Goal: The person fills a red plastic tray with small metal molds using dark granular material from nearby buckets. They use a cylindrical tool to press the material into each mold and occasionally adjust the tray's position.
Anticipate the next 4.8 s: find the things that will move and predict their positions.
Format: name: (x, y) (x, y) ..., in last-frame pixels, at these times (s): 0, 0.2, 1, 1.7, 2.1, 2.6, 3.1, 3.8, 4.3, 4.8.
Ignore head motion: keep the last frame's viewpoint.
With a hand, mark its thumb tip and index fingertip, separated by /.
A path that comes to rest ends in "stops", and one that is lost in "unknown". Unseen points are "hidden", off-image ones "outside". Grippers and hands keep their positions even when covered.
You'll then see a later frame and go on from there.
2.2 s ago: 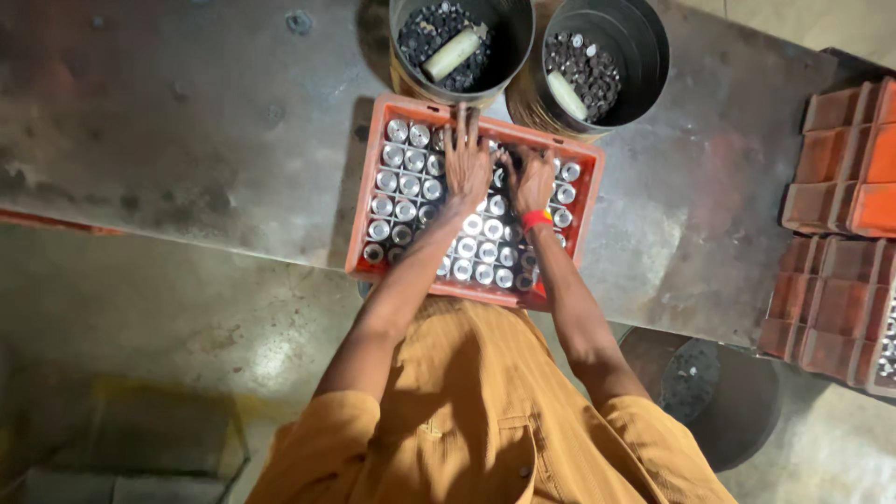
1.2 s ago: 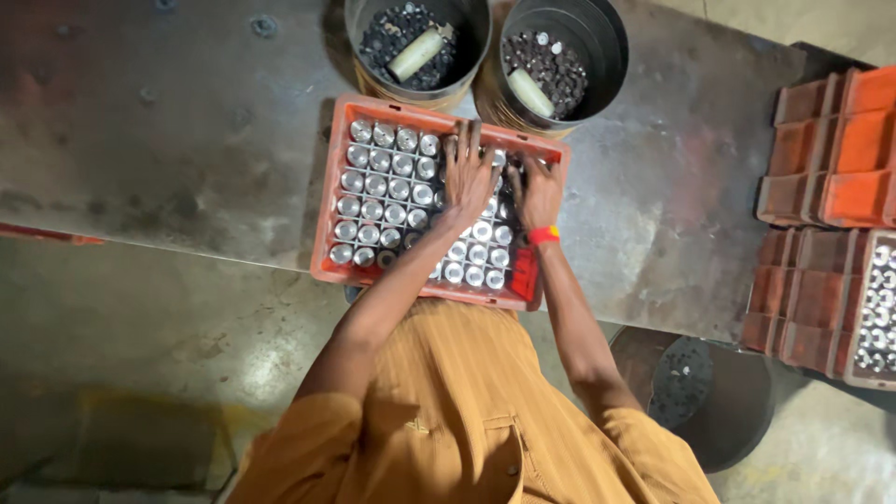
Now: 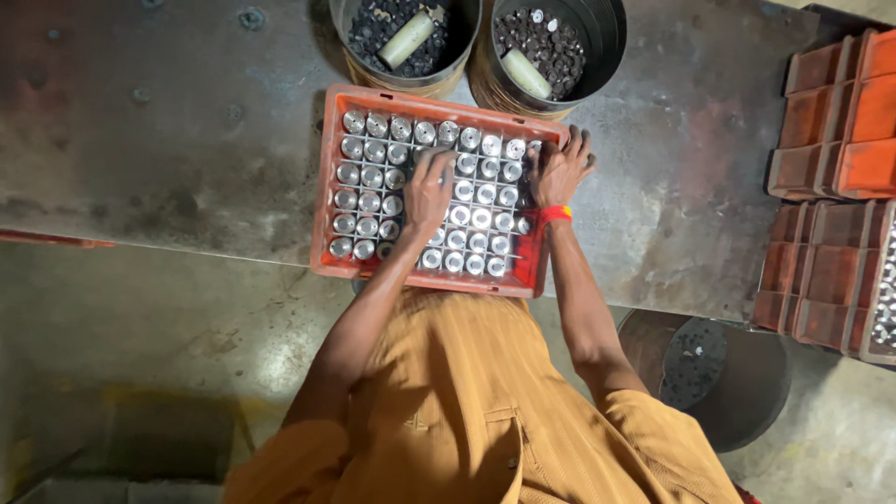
shiny metal cylinder: (535, 150) (562, 155) (529, 149) stops
left hand: (450, 163)/(457, 151) (400, 167)/(401, 157) (337, 156)/(327, 135) (331, 141)/(324, 132) (340, 183)/(341, 155) (349, 174)/(334, 156) (343, 198)/(339, 167) (339, 201)/(325, 189) (338, 232)/(342, 203) (344, 226)/(331, 209)
right hand: (530, 148)/(545, 143) (583, 152)/(591, 141) (396, 170)/(401, 157) (389, 153)/(398, 142) (371, 177)/(370, 152) (359, 181)/(367, 169) (366, 193)/(378, 175) (381, 200)/(387, 195) (371, 227)/(370, 201) (349, 237)/(354, 227)

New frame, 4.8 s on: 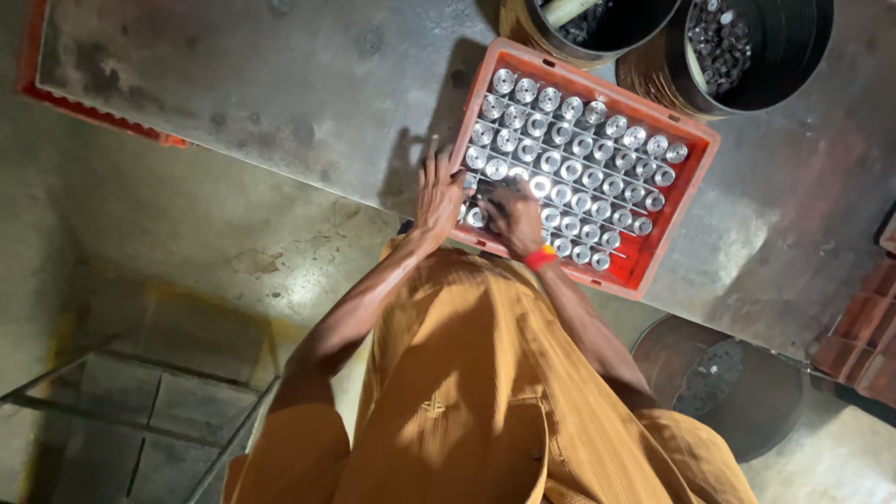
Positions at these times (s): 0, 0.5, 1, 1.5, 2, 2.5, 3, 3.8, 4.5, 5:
shiny metal cylinder: hidden hidden hidden (465, 204) (481, 195) hidden hidden hidden hidden hidden
shiny metal cylinder: hidden hidden hidden (543, 213) (508, 211) hidden hidden hidden hidden hidden
left hand: (472, 190)/(462, 171) (468, 213)/(471, 182) (457, 214)/(461, 207) (474, 193)/(468, 186) (472, 207)/(475, 194) (547, 130)/(535, 103) (548, 113)/(539, 107) (538, 151)/(528, 136) (522, 182)/(518, 163) (520, 152)/(520, 147)
right hand: (483, 205)/(488, 195) (491, 213)/(510, 187) (476, 223)/(481, 213) (538, 206)/(537, 195) (504, 208)/(502, 195) (554, 140)/(566, 128) (626, 143)/(626, 126) (588, 165)/(595, 155) (547, 193)/(557, 179) (595, 187)/(594, 174)

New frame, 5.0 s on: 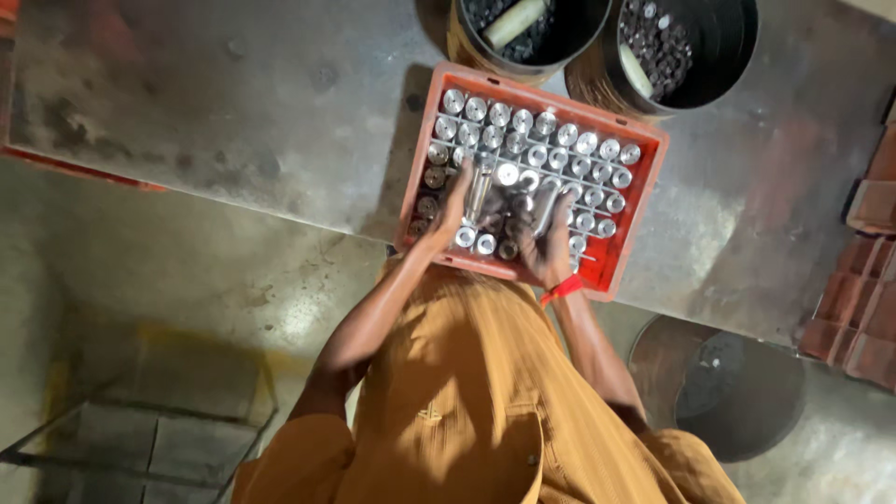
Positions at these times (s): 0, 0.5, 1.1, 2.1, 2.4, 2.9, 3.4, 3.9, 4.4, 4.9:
shiny metal cylinder: hidden hidden hidden (474, 230) (456, 244) hidden hidden hidden hidden hidden
shiny metal cylinder: hidden hidden hidden (542, 245) (495, 249) hidden hidden hidden hidden hidden
left hand: (473, 167)/(475, 162) (475, 222)/(469, 206) (475, 212)/(466, 203) (478, 220)/(476, 210) (461, 257)/(462, 238) (536, 172)/(527, 148) (542, 131)/(546, 137) (527, 180)/(536, 162) (540, 178)/(528, 168) (512, 207)/(533, 184)
right hand: (547, 194)/(547, 182) (494, 229)/(501, 219) (521, 230)/(519, 224) (553, 235)/(546, 220) (491, 262)/(495, 237) (557, 166)/(567, 155) (637, 161)/(622, 144) (572, 188)/(579, 175) (635, 191)/(626, 176) (569, 213)/(573, 188)

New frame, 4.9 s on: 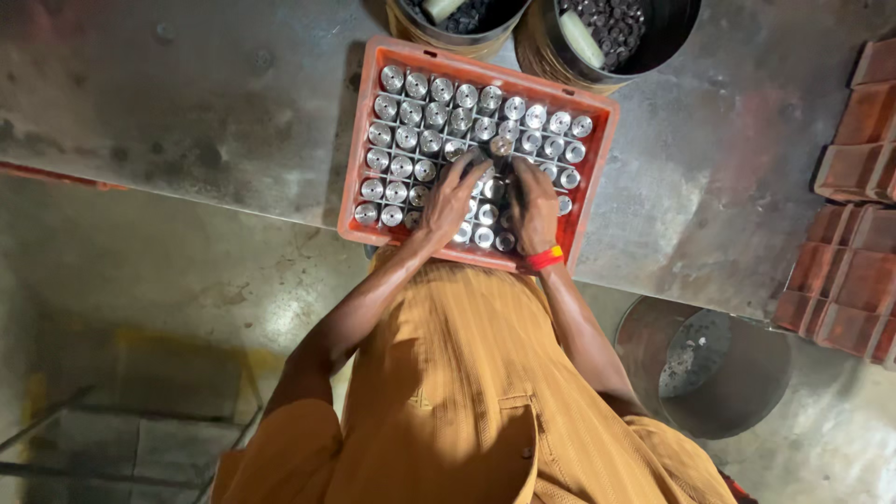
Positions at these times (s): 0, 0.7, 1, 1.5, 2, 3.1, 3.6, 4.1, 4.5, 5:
left hand: (462, 187)/(481, 162) (466, 176)/(464, 169) (443, 190)/(446, 197) (460, 205)/(469, 172) (468, 217)/(459, 198) (455, 237)/(463, 228) (470, 207)/(475, 211) (474, 207)/(479, 197) (545, 137)/(531, 112) (510, 121)/(504, 113)
right hand: (513, 189)/(515, 162) (568, 186)/(550, 179) (525, 185)/(503, 193) (489, 206)/(505, 182) (475, 221)/(485, 210) (476, 246)/(482, 233) (531, 224)/(524, 220) (528, 208)/(533, 199) (544, 153)/(556, 143) (600, 157)/(602, 142)

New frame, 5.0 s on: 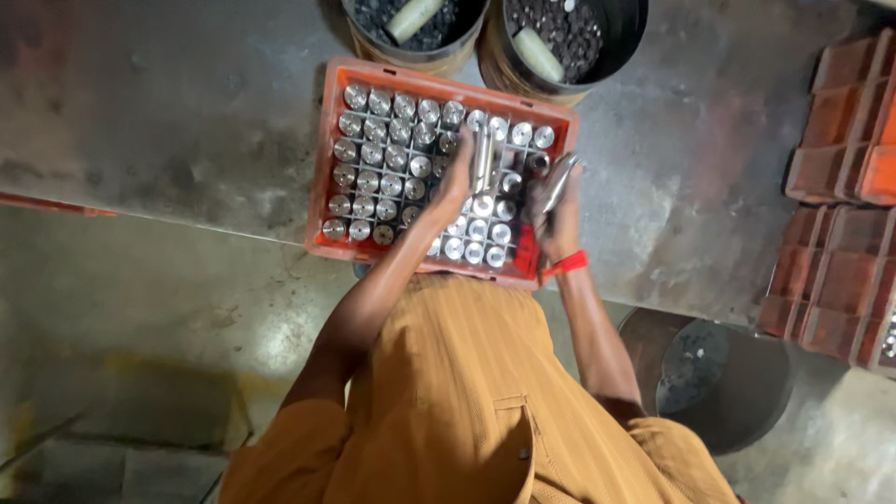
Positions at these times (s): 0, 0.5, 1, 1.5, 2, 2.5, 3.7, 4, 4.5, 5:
left hand: (469, 134)/(466, 127) (486, 179)/(487, 163) (490, 190)/(475, 171) (482, 176)/(471, 164) (481, 206)/(485, 181) (490, 213)/(477, 197) (475, 236)/(469, 222) (475, 231)/(472, 218) (455, 254)/(467, 241) (466, 247)/(453, 237)
right hand: (559, 165)/(562, 151) (520, 187)/(523, 177) (503, 189)/(511, 172) (524, 187)/(534, 177) (511, 209)/(525, 190) (500, 216)/(511, 210) (519, 240)/(523, 230) (515, 233)/(524, 216) (490, 258)/(491, 243) (519, 264)/(520, 253)

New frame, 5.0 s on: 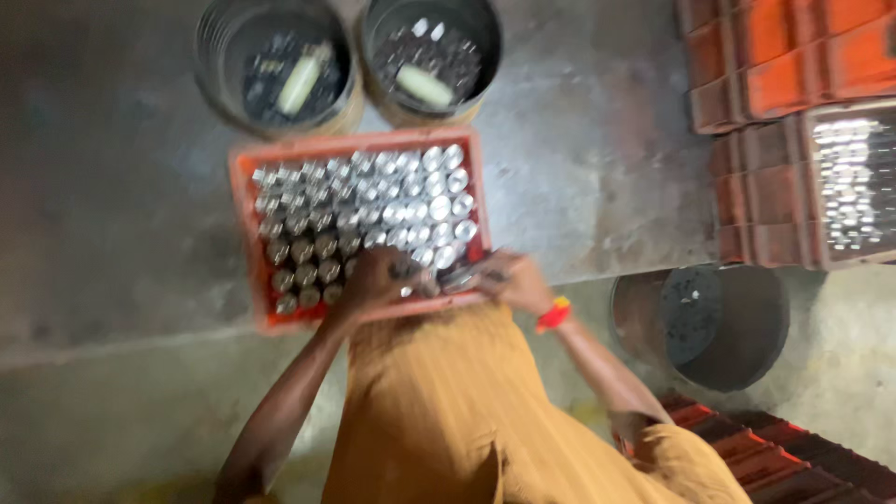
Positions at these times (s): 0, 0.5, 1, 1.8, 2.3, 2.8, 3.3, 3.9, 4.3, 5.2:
red plastic tray of metal cylinders: (364, 227) (364, 227) (364, 227) (364, 227) (364, 227) (354, 222) (346, 226) (349, 231) (347, 232) (369, 206)
shiny metal cylinder: hidden hidden hidden (466, 243) (461, 206) (468, 187) (464, 186) (486, 182) (492, 171) hidden
left hand: (421, 277)/(407, 270) (429, 303)/(431, 281) (468, 216)/(453, 202) (460, 211)/(457, 188) (394, 206)/(397, 194) (266, 229)/(214, 227) (259, 230)/(231, 233) (256, 226)/(234, 222) (262, 218)/(249, 224) unknown
right hand: (473, 276)/(472, 266) (463, 296)/(455, 278) (470, 234)/(475, 211) (466, 252)/(472, 228) (452, 221)/(467, 190) (463, 187)/(473, 172) (458, 199)/(473, 175) (450, 202)/(442, 176) (450, 196)/(446, 169) (460, 171)/(467, 173)

